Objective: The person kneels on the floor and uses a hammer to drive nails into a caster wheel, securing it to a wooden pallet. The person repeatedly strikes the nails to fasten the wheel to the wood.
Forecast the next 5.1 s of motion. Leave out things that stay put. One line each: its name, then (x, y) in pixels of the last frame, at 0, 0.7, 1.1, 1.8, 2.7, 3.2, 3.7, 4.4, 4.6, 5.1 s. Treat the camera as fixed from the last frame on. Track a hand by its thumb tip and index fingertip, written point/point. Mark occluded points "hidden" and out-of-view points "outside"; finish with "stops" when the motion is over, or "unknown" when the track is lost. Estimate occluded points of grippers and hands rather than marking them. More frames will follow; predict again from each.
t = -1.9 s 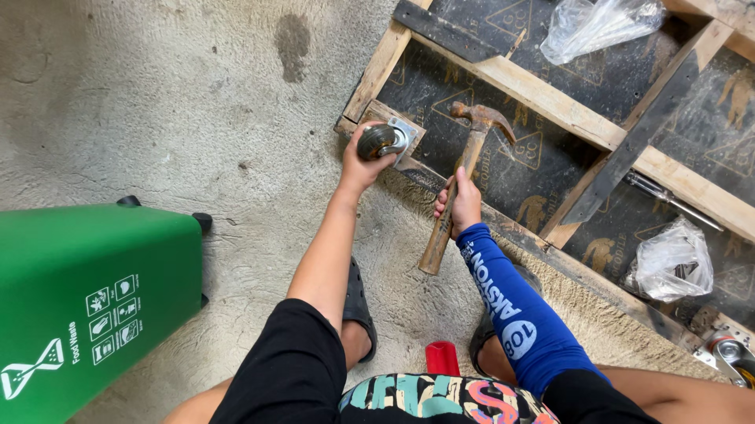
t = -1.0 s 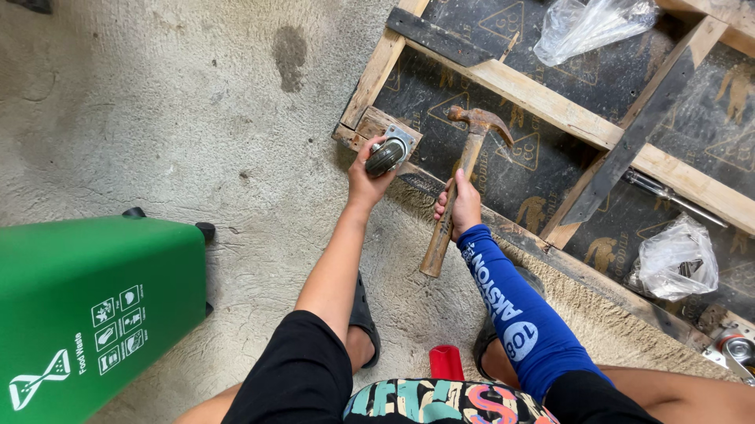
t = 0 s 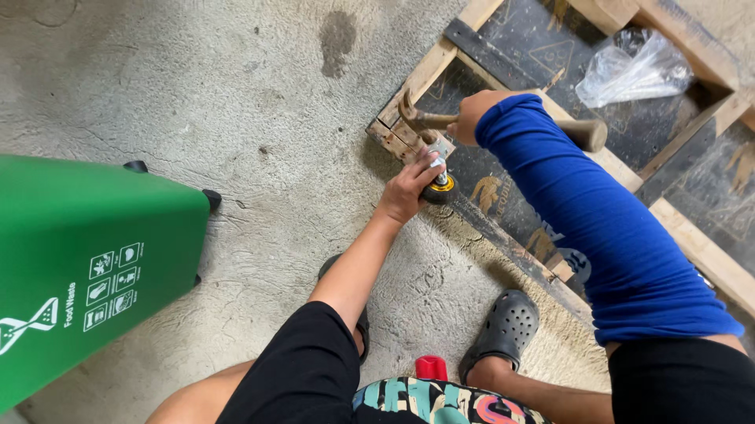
wooden-handled claw hammer: (448, 121) (433, 107) (493, 112) (465, 123) (475, 155) (452, 112) (455, 114) (467, 112) (484, 118) (510, 104)
black caster wheel with metal plate: (439, 179) (434, 177) (425, 158) stops
left hand: (432, 191)/(441, 166) (429, 192)/(436, 164) (435, 173)/(425, 147) (439, 174)/(424, 146) (438, 172)/(422, 145) (435, 175)/(425, 150) (436, 175)/(425, 150) (437, 175)/(425, 153) (438, 175)/(425, 153) (435, 175)/(422, 148)
right hand: (449, 126)/(474, 126) (433, 113)/(453, 114) (500, 128)/(523, 139) (479, 140)/(492, 143) (480, 173)/(487, 175) (450, 119)/(468, 121) (460, 119)/(475, 124) (474, 127)/(488, 132) (488, 129)/(501, 133) (516, 123)/(524, 140)

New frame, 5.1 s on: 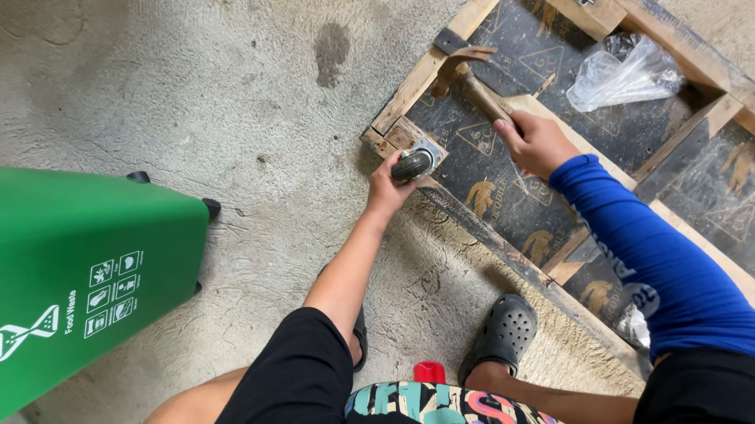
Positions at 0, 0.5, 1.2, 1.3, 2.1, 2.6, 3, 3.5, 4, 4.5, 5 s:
wooden-handled claw hammer: (491, 106) (498, 120) (497, 132) (495, 134) (496, 148) (484, 187) (464, 215) (490, 212) (503, 190) (511, 185) (512, 184)
black caster wheel with metal plate: (415, 163) (419, 168) (414, 164) (417, 164) (387, 153) (391, 149) (370, 157) (397, 159) (406, 159) (414, 161) (412, 163)
left hand: (423, 177)/(409, 151) (420, 182)/(414, 155) (426, 177)/(410, 157) (425, 180)/(413, 157) (401, 163)/(381, 147) (405, 160)/(383, 146) (384, 166)/(362, 155) (409, 174)/(391, 151) (417, 175)/(404, 151) (419, 180)/(412, 149) (414, 179)/(410, 150)
right hand: (497, 125)/(507, 141) (504, 139)/(512, 158) (505, 149)/(513, 167) (504, 152)/(513, 169) (504, 164)/(510, 175) (476, 197)/(464, 214) (454, 215)/(438, 226) (485, 211)/(466, 221) (500, 192)/(481, 202) (502, 191)/(486, 201) (505, 190)/(487, 201)

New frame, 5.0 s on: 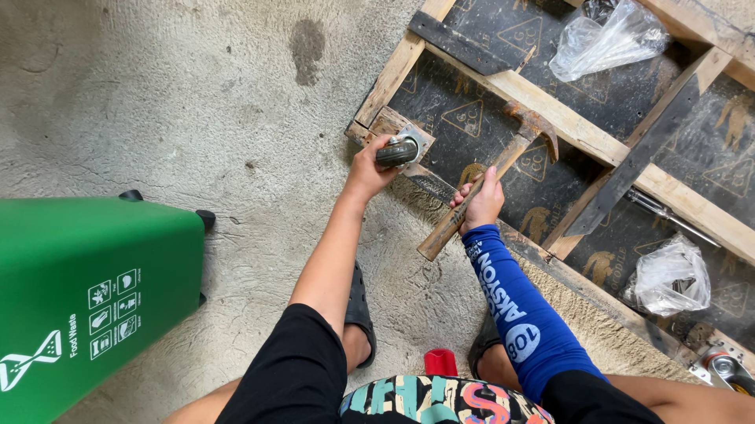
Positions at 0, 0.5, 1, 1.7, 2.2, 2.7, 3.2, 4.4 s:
wooden-handled claw hammer: (503, 161) (500, 156) (479, 139) (472, 142) (482, 136) (463, 141) (452, 168) (446, 163)
left hand: (404, 167)/(397, 138) (410, 166)/(393, 145) (408, 169)/(391, 147) (399, 171)/(375, 151) (400, 168)/(403, 167) (410, 165)/(379, 157) (414, 169)/(357, 134) (404, 167)/(391, 145)
right hand: (496, 168)/(479, 181) (493, 160)/(477, 175) (471, 155)/(474, 170) (467, 160)/(472, 174) (477, 155)/(479, 168) (464, 164)/(476, 168) (448, 187)/(455, 189) (429, 181)/(433, 186)

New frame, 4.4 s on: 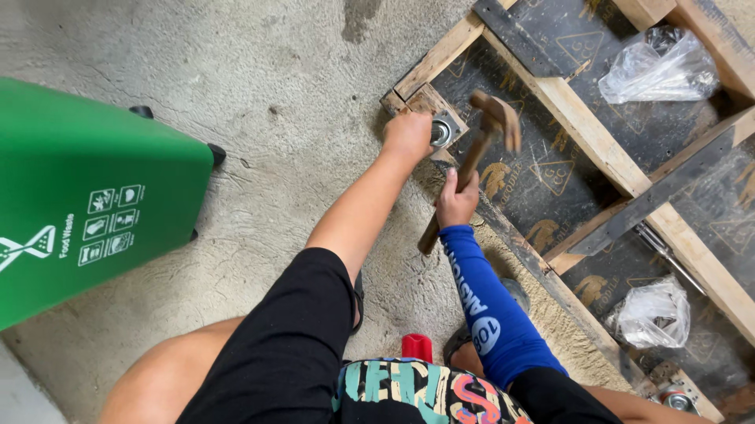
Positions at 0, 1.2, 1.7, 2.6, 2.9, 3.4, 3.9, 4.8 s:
wooden-handled claw hammer: (473, 155) (473, 152) (464, 152) (477, 115) (475, 125) (473, 118) (462, 116) (469, 102)
left hand: (429, 150)/(422, 125) (426, 150)/(420, 131) (424, 149)/(421, 133) (437, 157)/(416, 133) (438, 160)/(416, 145) (438, 159)/(418, 144) (443, 155)/(420, 134) (439, 154)/(414, 133)
right hand: (452, 169)/(454, 175) (454, 170)/(461, 173) (459, 167)/(465, 169) (492, 129)/(510, 134) (487, 135)/(511, 130) (485, 129)/(504, 126) (474, 122)/(499, 121) (477, 109)/(504, 109)

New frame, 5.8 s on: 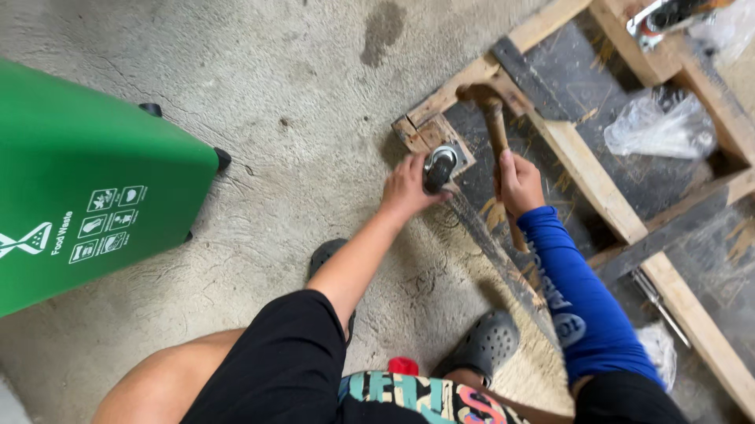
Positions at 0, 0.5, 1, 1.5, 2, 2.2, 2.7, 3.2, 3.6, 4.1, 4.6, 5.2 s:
wooden-handled claw hammer: (498, 137) (521, 168) (509, 169) (518, 170) (498, 168) (502, 168) (470, 185) (479, 174) (480, 165) (498, 149) (499, 146) (465, 157)
left hand: (449, 198)/(424, 152) (433, 189)/(427, 157) (435, 189)/(428, 156) (436, 189)/(431, 171) (440, 192)/(437, 177) (440, 191)/(436, 174) (434, 204)/(408, 155) (454, 184)/(433, 176) (456, 186)/(434, 180) (457, 184)/(438, 175) stops
right hand: (505, 153)/(497, 176) (523, 181)/(504, 202) (512, 182)/(499, 204) (520, 179)/(502, 201) (501, 181)/(487, 204) (503, 181)/(489, 202) (468, 197)/(460, 214) (477, 191)/(476, 203) (481, 185)/(480, 196) (495, 178)/(491, 186) (493, 169)/(495, 177) (470, 169)/(478, 182)

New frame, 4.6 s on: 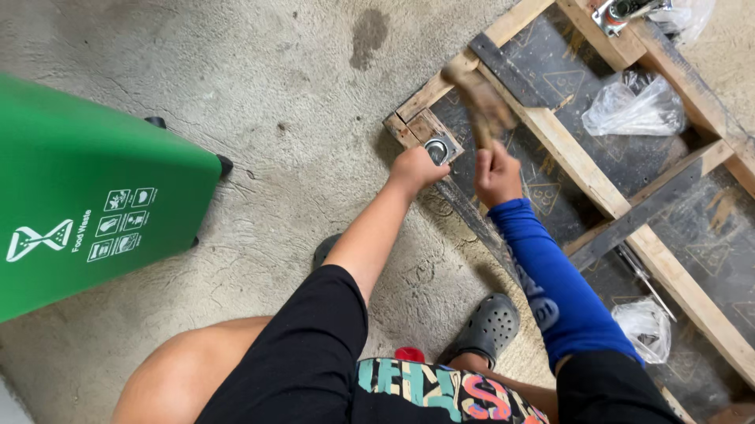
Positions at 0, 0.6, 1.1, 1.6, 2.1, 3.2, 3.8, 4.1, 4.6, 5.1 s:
wooden-handled claw hammer: (483, 130) (453, 145) (457, 137) (460, 137) (514, 158) (524, 167) (491, 171) (485, 169) (484, 159) (503, 131)
left hand: (444, 170)/(425, 164) (445, 169)/(426, 162) (445, 168)/(427, 160) (442, 170)/(425, 162) (423, 192)/(411, 151) (424, 174)/(418, 145) (433, 178)/(417, 144) (430, 197)/(420, 145) (442, 177)/(427, 159) (444, 177)/(427, 164)
right hand: (478, 150)/(482, 159) (458, 154)/(467, 168) (462, 146)/(477, 163) (464, 150)/(478, 168) (514, 167)/(501, 194) (525, 177)/(509, 200) (491, 180)/(486, 204) (485, 182)/(494, 204) (492, 156)/(483, 181) (508, 134)/(498, 161)

